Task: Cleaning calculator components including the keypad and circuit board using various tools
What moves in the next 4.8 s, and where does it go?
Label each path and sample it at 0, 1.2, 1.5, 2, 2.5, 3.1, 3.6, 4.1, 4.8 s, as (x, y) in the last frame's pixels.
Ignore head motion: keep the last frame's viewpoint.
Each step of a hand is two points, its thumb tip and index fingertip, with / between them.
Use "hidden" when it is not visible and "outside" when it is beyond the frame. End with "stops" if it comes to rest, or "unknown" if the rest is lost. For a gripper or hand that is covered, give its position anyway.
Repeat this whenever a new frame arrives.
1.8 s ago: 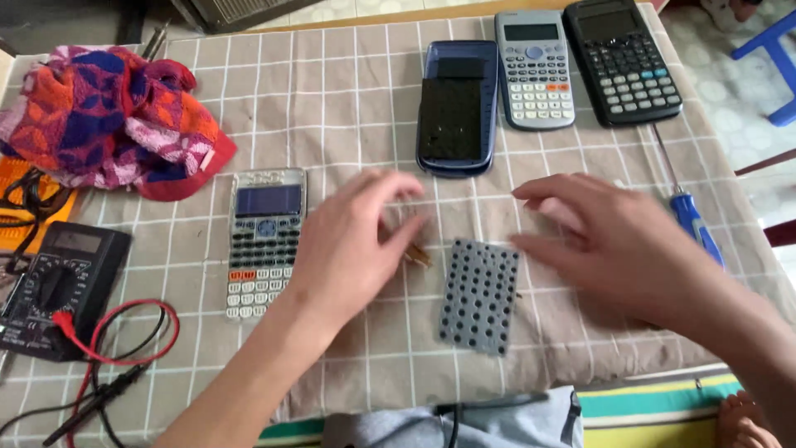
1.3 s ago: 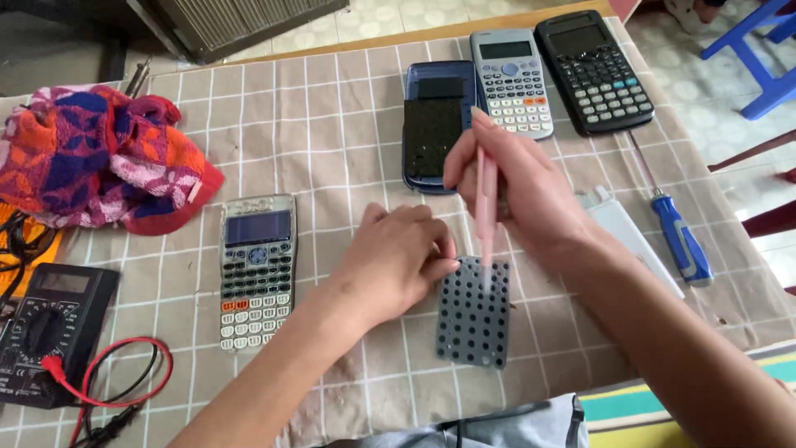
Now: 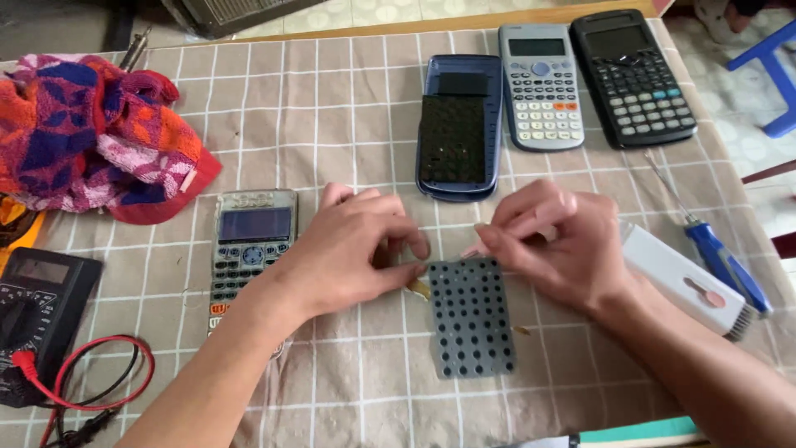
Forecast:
pink cleaning pen: (520, 228) (498, 246) (495, 251) (502, 247) (495, 255) (500, 256) (496, 260) (499, 251) (497, 262)
left hand: (424, 274)/(416, 262) (431, 300)/(425, 268) (437, 299)/(424, 269) (443, 309)/(424, 267) (449, 322)/(426, 267) (449, 323)/(427, 271) (448, 312)/(426, 271) stops
right hand: (468, 219)/(480, 224) (452, 251)/(471, 249) (457, 245)/(473, 250) (455, 242)/(472, 248) (458, 245)/(476, 250) (458, 252)/(477, 254) (461, 248)/(476, 253) stops

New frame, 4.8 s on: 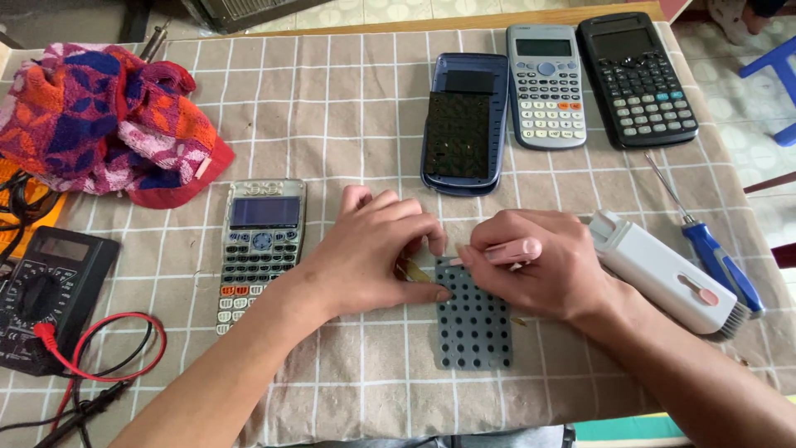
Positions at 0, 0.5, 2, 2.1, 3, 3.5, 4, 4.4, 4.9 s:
pink cleaning pen: (500, 255) (513, 251) (517, 260) (517, 261) (520, 250) (523, 258) (517, 264) (518, 259) (512, 276)
right hand: (469, 241)/(476, 250) (475, 242)/(488, 251) (477, 256)/(488, 265) (481, 253)/(489, 261) (476, 249)/(494, 253) (474, 257)/(492, 258) (471, 264)/(492, 265) (474, 258)/(493, 262) (470, 264)/(493, 270)

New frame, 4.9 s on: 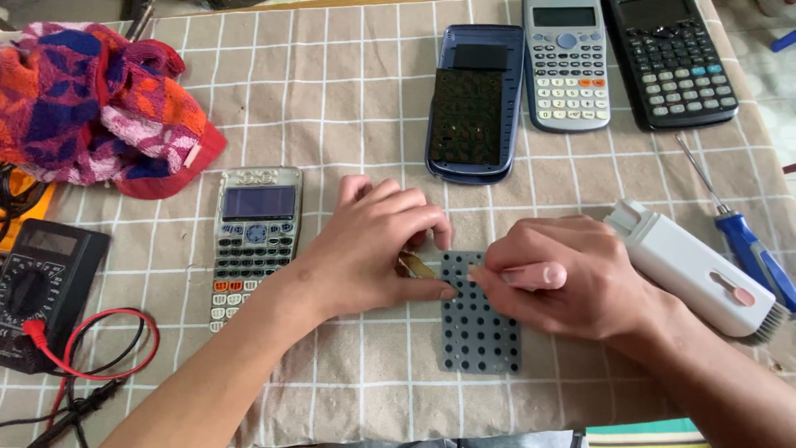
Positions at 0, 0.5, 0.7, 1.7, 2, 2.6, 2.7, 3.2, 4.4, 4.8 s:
pink cleaning pen: (524, 276) (526, 267) (532, 268) (513, 238) (515, 242) (513, 243) (505, 249) (524, 238) (541, 234) (521, 230)
right hand: (477, 262)/(502, 269) (478, 260)/(503, 267) (482, 266)/(501, 265) (477, 272)/(503, 257) (475, 274)/(502, 260) (473, 264)/(494, 251) (475, 262)/(495, 249) (477, 255)/(503, 247) (479, 246)/(499, 247) (476, 240)/(498, 238)

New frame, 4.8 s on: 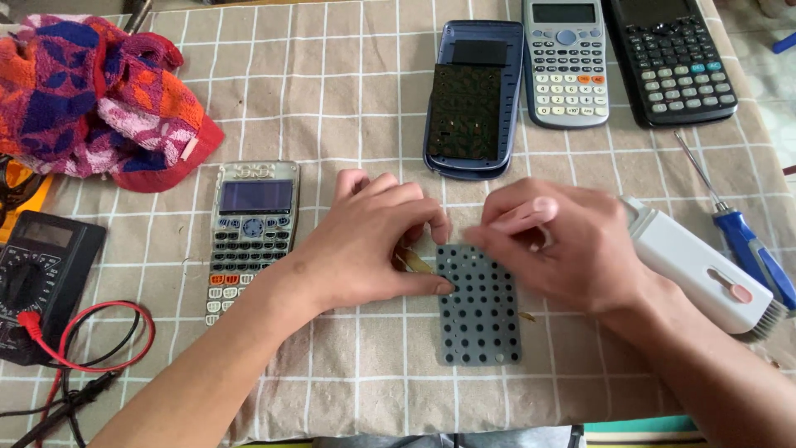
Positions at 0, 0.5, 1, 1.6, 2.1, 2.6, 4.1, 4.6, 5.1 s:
pink cleaning pen: (516, 221) (510, 233) (507, 242) (518, 241) (516, 238) (508, 241) (505, 245) (515, 237) (502, 244)
right hand: (471, 231)/(493, 230) (463, 246)/(488, 243) (460, 252)/(485, 248) (463, 253)/(490, 246) (461, 252)/(494, 252) (461, 253)/(494, 249) (459, 253)/(480, 247) (461, 250)/(487, 250) (461, 255)/(491, 253)

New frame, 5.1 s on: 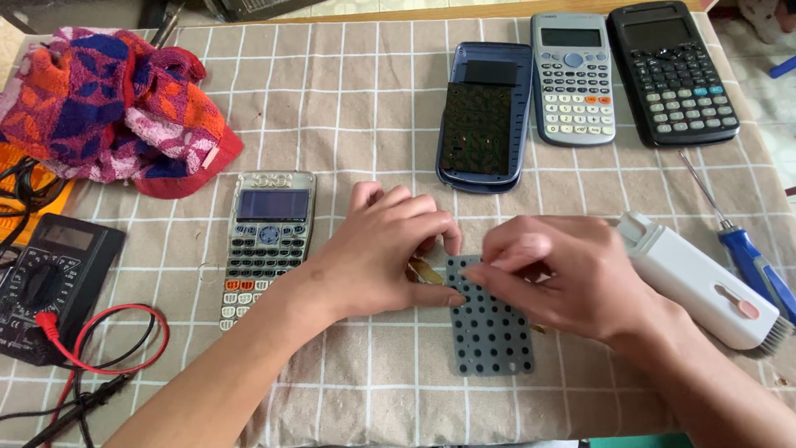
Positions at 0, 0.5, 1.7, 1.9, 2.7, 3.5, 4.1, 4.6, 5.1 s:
pink cleaning pen: (515, 256) (519, 261) (537, 266) (531, 256) (520, 260) (520, 259) (512, 258) (513, 264) (511, 250)
right hand: (474, 267)/(504, 265) (477, 259)/(500, 260) (477, 266)/(499, 266) (480, 260)/(501, 261) (474, 268)/(497, 267) (474, 271)/(490, 263) (468, 269)/(484, 260) (468, 276)/(487, 270) (474, 272)/(484, 267)

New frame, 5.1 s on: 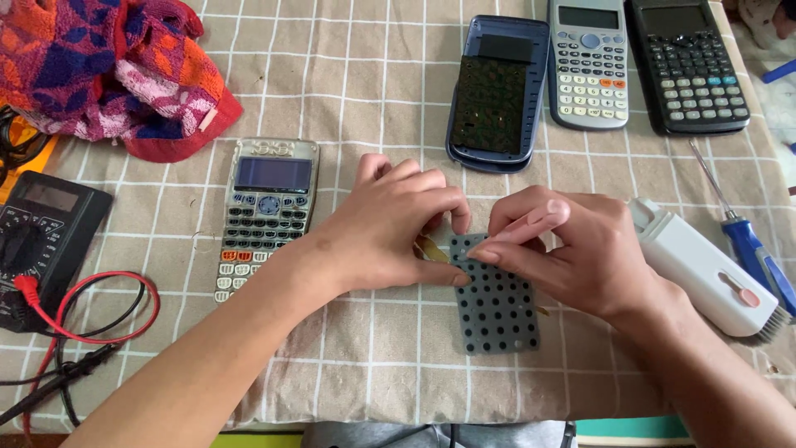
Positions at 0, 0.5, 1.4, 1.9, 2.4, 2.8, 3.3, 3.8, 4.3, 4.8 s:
pink cleaning pen: (524, 229) (522, 234) (524, 233) (531, 230) (526, 236) (532, 236) (523, 238) (527, 234) (534, 214) (526, 212)
right hand: (484, 250)/(494, 245) (479, 251)/(495, 243) (480, 233)/(500, 229) (484, 234)/(509, 237) (481, 247)/(507, 241) (489, 247)/(513, 245) (486, 245)/(508, 244) (487, 241)/(504, 241) (481, 240)/(507, 236) (488, 226)/(506, 219)

